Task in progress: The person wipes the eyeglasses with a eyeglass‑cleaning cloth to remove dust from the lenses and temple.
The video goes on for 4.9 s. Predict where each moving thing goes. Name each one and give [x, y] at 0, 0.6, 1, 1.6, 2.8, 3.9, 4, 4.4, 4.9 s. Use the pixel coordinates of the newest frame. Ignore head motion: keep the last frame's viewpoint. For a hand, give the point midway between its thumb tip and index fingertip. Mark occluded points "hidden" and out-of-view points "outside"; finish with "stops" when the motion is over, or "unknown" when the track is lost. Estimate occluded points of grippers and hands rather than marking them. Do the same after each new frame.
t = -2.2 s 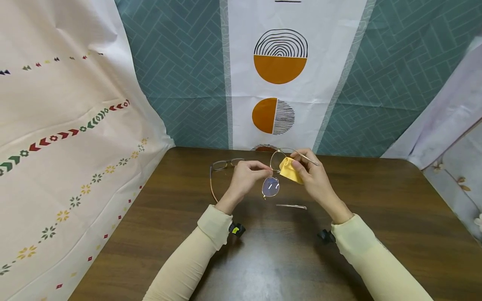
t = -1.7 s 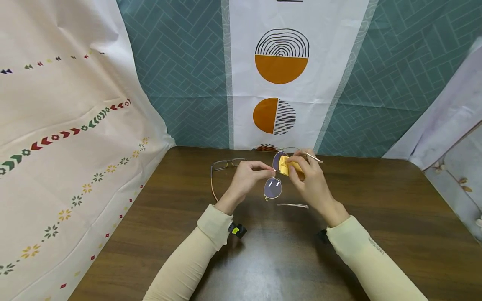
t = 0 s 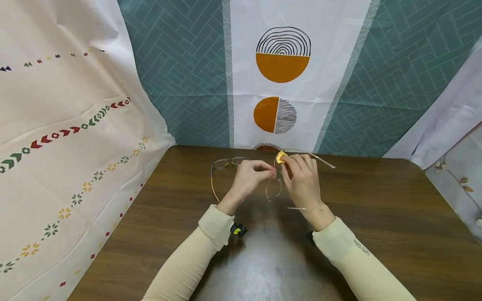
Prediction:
round gold-rimmed eyeglasses: [277, 175] [275, 173] [277, 172] [275, 172] [276, 173] hidden hidden [271, 166] [271, 164]
yellow cleaning cloth: [282, 157] [277, 165] [287, 153] [279, 157] [285, 154] [285, 151] [284, 152] [283, 161] [275, 173]
right hand: [280, 161] [277, 166] [290, 154] [280, 158] [288, 155] [289, 151] [287, 152] [286, 160] [277, 174]

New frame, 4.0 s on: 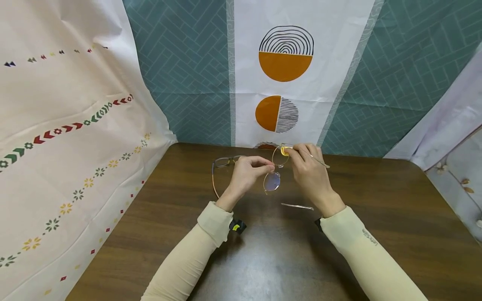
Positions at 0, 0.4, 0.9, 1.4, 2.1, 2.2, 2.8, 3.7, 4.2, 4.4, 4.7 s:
yellow cleaning cloth: [285, 150] [285, 160] [277, 172] [268, 173] [267, 185] [272, 175] [268, 174] [268, 173] [274, 172] [274, 173] [271, 182]
right hand: [289, 151] [288, 159] [278, 173] [269, 175] [267, 185] [272, 178] [271, 175] [272, 173] [278, 173] [277, 173] [271, 183]

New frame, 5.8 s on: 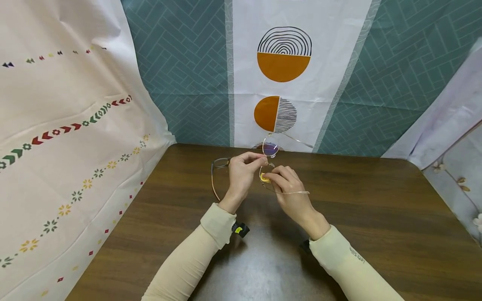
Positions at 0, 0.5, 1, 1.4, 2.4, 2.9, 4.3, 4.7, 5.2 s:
round gold-rimmed eyeglasses: [269, 161] [268, 159] [277, 165] [276, 166] [275, 166] [273, 162] [275, 153] [279, 158] [280, 163]
yellow cleaning cloth: [265, 178] [272, 180] [289, 179] [278, 184] [283, 184] [291, 184] [302, 190] [288, 205] [278, 219]
left hand: [264, 157] [262, 156] [272, 161] [274, 163] [271, 161] [270, 157] [274, 153] [275, 156] [276, 159]
right hand: [265, 178] [274, 180] [283, 169] [277, 171] [283, 174] [286, 174] [299, 188] [286, 204] [275, 218]

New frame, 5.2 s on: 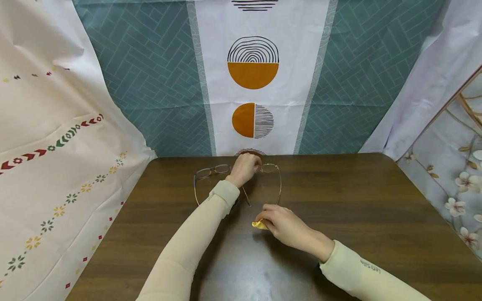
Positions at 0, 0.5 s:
yellow cleaning cloth: [260, 225] [252, 239]
right hand: [257, 225] [254, 241]

